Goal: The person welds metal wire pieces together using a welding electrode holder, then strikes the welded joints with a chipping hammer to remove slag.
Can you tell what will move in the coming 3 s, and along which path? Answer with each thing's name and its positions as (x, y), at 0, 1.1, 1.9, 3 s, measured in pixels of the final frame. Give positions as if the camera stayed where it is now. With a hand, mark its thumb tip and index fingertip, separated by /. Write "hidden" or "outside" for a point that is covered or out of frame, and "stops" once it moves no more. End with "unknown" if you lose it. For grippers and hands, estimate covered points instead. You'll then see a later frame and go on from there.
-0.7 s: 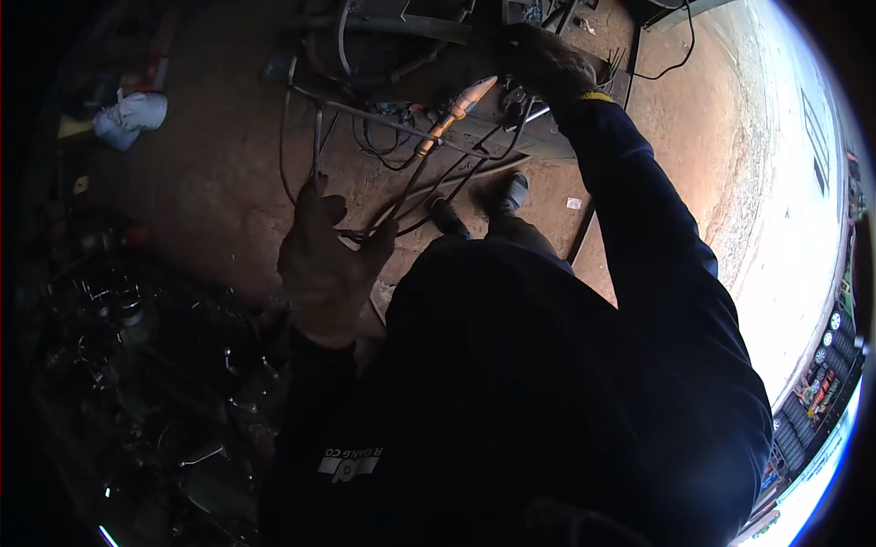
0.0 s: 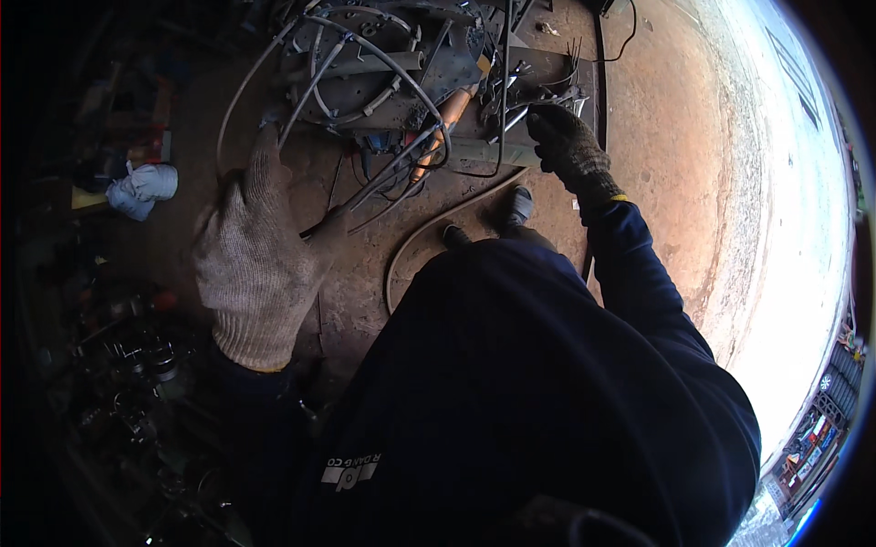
curved metal wire frame: (335, 130) (387, 163) (378, 112) (396, 137)
left hand: (332, 208)/(273, 131) (353, 211)/(291, 153) (395, 182)/(314, 128) (405, 183)/(316, 172)
right hand: (531, 118)/(528, 118) (540, 158)/(536, 157) outside unknown

